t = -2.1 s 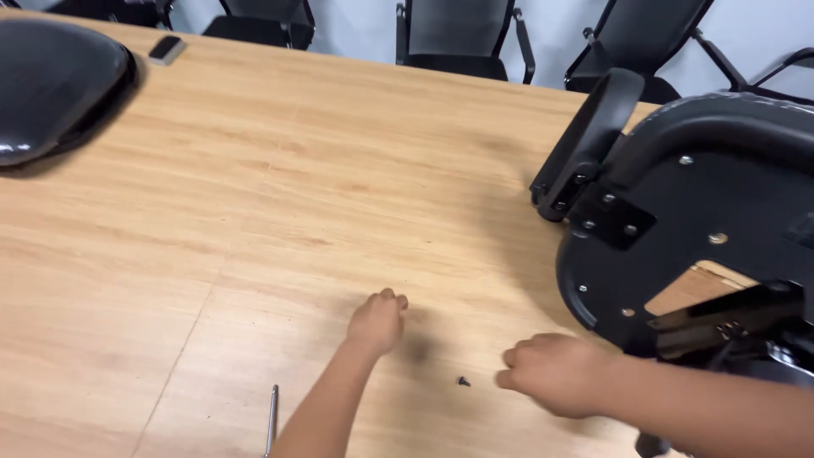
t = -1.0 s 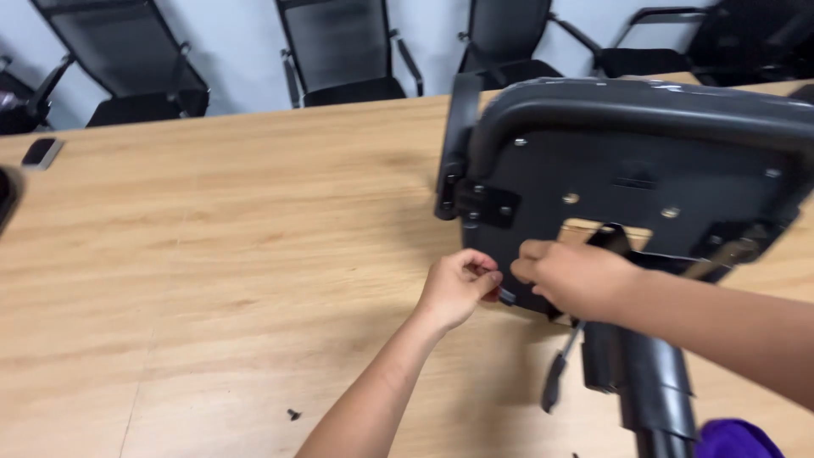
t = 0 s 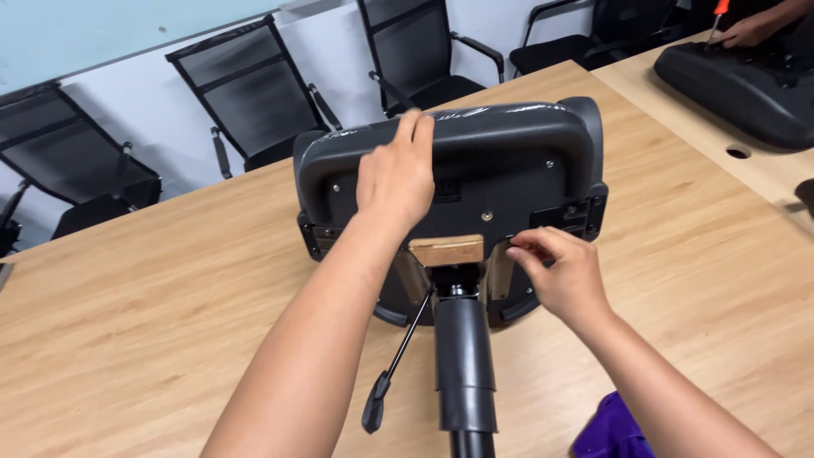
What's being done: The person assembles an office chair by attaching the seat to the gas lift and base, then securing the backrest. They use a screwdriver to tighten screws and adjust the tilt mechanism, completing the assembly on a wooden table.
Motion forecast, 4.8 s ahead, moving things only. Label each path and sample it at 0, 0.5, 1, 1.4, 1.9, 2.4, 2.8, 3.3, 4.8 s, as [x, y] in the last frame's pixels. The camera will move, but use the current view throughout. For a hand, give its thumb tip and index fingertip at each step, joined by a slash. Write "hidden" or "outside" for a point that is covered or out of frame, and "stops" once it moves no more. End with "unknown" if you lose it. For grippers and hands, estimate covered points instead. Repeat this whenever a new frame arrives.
black chair seat with armrests: [452, 197] [452, 201] [452, 207] [450, 192] [462, 191] [486, 190] [480, 201] stops
left hand: [413, 168]/[424, 123] [449, 167]/[444, 115] [428, 172]/[438, 126] [415, 175]/[423, 127] [433, 173]/[443, 121] [448, 174]/[464, 124] [441, 194]/[453, 128] [437, 188]/[448, 128] [438, 190]/[455, 128]
right hand: [510, 251]/[516, 241] [511, 248]/[514, 234] [511, 249]/[511, 236] [507, 247]/[508, 233] [510, 245]/[513, 234] [513, 246]/[523, 237] [508, 245]/[516, 245] [509, 246]/[515, 245] [512, 251]/[499, 253]

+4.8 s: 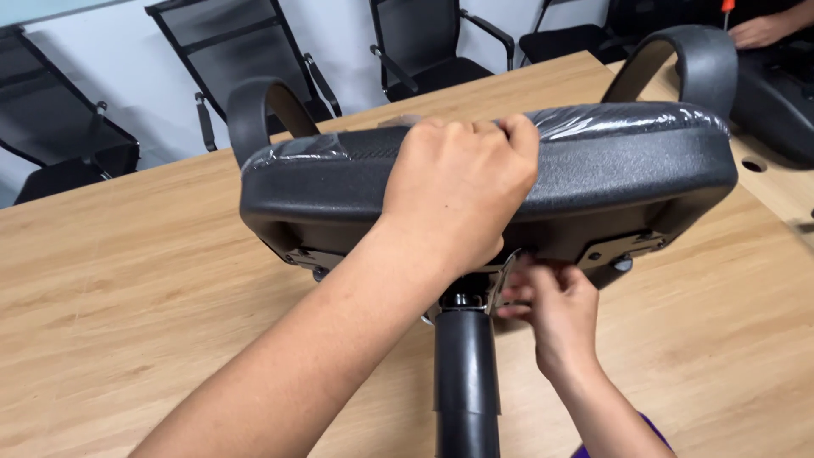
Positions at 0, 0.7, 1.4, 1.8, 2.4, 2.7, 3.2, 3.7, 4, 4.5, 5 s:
black chair seat with armrests: [490, 197] [486, 193] [486, 191] [485, 192] [486, 192] [485, 191] [494, 191] [497, 200] [503, 205] [503, 205] [509, 197]
black gas lift column with tilt mechanism and base: [466, 363] [466, 363] [466, 363] [466, 363] [466, 363] [466, 363] [466, 363] [466, 363] [466, 363] [466, 363] [489, 379]
small black screw: [523, 257] [530, 252] [526, 252] [524, 254] [528, 254] [530, 253] [540, 259] stops
small black screw: hidden hidden hidden hidden hidden hidden hidden hidden hidden [432, 298] [427, 268]
left hand: [469, 197]/[498, 123] [471, 193]/[502, 123] [465, 197]/[497, 124] [465, 196]/[498, 124] [467, 197]/[500, 126] [466, 198]/[499, 123] [472, 199]/[502, 126] [487, 227]/[480, 125] [467, 295]/[458, 295] [409, 290]/[409, 278] [346, 251]/[290, 242]
right hand: [536, 266]/[520, 265] [540, 255]/[524, 265] [545, 260]/[520, 267] [540, 261]/[523, 269] [542, 261]/[519, 269] [539, 260]/[522, 267] [566, 262]/[538, 265] [587, 298]/[574, 297] [492, 354]/[485, 334] [441, 300]/[444, 294] [429, 282]/[436, 266]

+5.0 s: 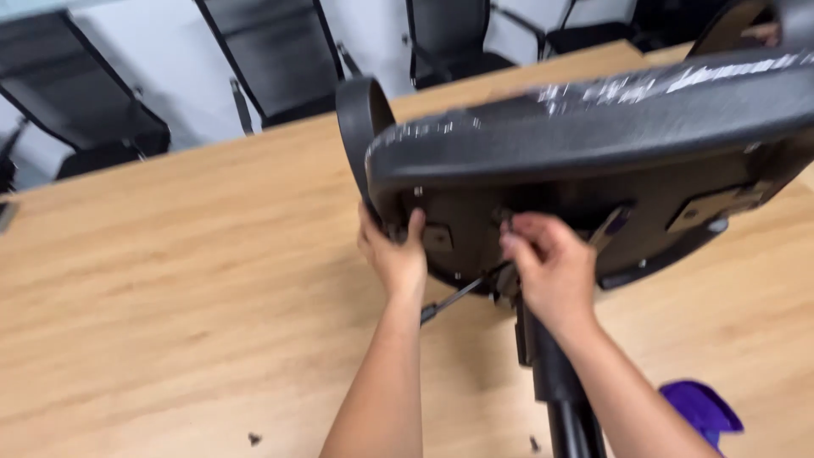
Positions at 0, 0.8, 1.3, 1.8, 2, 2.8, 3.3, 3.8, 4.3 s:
black chair seat with armrests: [585, 159] [570, 159] [582, 141] [565, 150] [557, 153] [561, 160] [570, 157] [576, 157] [577, 156]
black gas lift column with tilt mechanism and base: [549, 337] [543, 335] [541, 331] [533, 335] [529, 336] [531, 343] stops
small black screw: [505, 225] [515, 210] [519, 208] [504, 210] stops
left hand: [418, 213]/[363, 205] [428, 162]/[386, 135] [479, 115]/[411, 65] [442, 136]/[379, 95] [437, 138]/[374, 100] [436, 143]/[379, 107] [443, 136]/[389, 96] stops
right hand: [508, 237]/[512, 224] [518, 219]/[522, 210] [520, 214]/[524, 208] [507, 219]/[510, 213] [507, 218]/[511, 213] [507, 215]/[512, 210] [509, 211]/[516, 212] [500, 206]/[504, 231] [497, 208]/[496, 232]

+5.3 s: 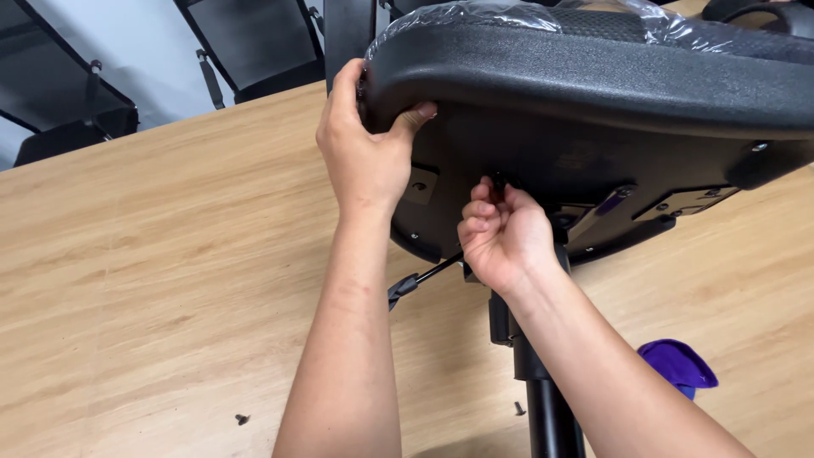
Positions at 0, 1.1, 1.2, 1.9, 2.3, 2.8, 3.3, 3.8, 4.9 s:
black chair seat with armrests: [579, 121] [589, 136] [587, 133] [596, 139] [598, 139] [598, 136] [599, 137] [600, 136] [559, 137]
black gas lift column with tilt mechanism and base: [527, 328] [524, 333] [522, 333] [526, 334] [526, 334] [526, 332] [526, 335] [526, 333] [526, 303]
small black screw: [497, 183] [502, 184] [498, 180] [501, 186] [502, 187] [504, 187] [498, 188] [501, 186] [474, 228]
left hand: [431, 103]/[370, 62] [428, 109]/[369, 62] [430, 108]/[371, 59] [429, 113]/[370, 67] [430, 112]/[371, 67] [429, 111]/[368, 67] [429, 113]/[368, 68] [430, 113]/[369, 69] [370, 139]/[317, 97]
right hand: [504, 182]/[485, 184] [505, 184]/[488, 193] [503, 184]/[489, 194] [504, 188]/[489, 192] [506, 186]/[489, 194] [501, 187]/[496, 192] [503, 186]/[495, 197] [503, 184]/[492, 191] [584, 222]/[569, 220]

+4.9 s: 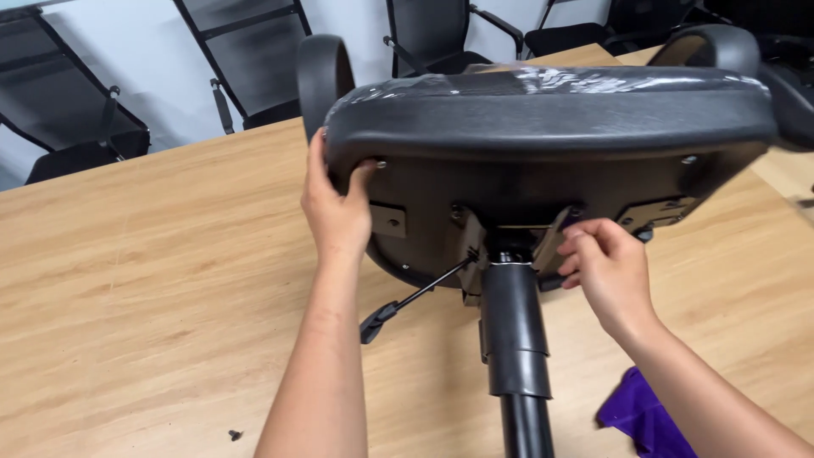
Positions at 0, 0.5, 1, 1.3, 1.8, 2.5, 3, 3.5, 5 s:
black chair seat with armrests: [541, 165] [513, 170] [479, 176] [476, 174] [539, 174] [513, 173] stops
black gas lift column with tilt mechanism and base: [513, 318] [504, 324] [519, 338] [524, 341] [534, 343] [535, 350] [543, 346] stops
small black screw: [509, 429] [509, 429] [509, 429] [509, 429] [509, 429] [509, 429] [509, 429] [509, 429] [571, 314]
left hand: [369, 164]/[324, 127] [332, 190]/[281, 165] [360, 248]/[343, 260] [308, 240]/[255, 259] [365, 199]/[320, 160] [351, 219]/[307, 174] [360, 264]/[347, 274] [327, 397]/[323, 401] outside/[420, 453]
right hand: [563, 242]/[551, 240] [531, 283]/[536, 267] [634, 203]/[710, 142] [634, 191]/[721, 115] [666, 214]/[737, 167] [664, 215]/[721, 162] [558, 349]/[551, 335] [553, 419]/[532, 400] [571, 324]/[574, 319]

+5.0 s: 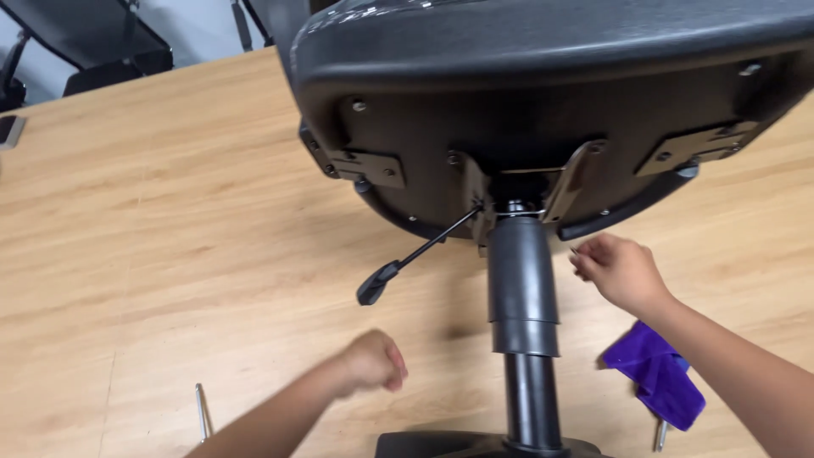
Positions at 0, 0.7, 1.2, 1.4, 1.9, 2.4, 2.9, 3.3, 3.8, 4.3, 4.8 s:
small black screw: [574, 251] [560, 222] stops
left hand: [397, 376]/[402, 367] [470, 239]/[470, 235] [471, 239]/[463, 235] [475, 236]/[468, 233] [470, 228]/[467, 229] [472, 228]/[464, 230] [466, 231]/[463, 229] [464, 235]/[468, 233] [468, 232]/[462, 225] stops
right hand: [574, 262]/[579, 258] [564, 222]/[563, 228] [564, 223]/[566, 225] [570, 219]/[560, 228] [568, 222]/[556, 233] stops

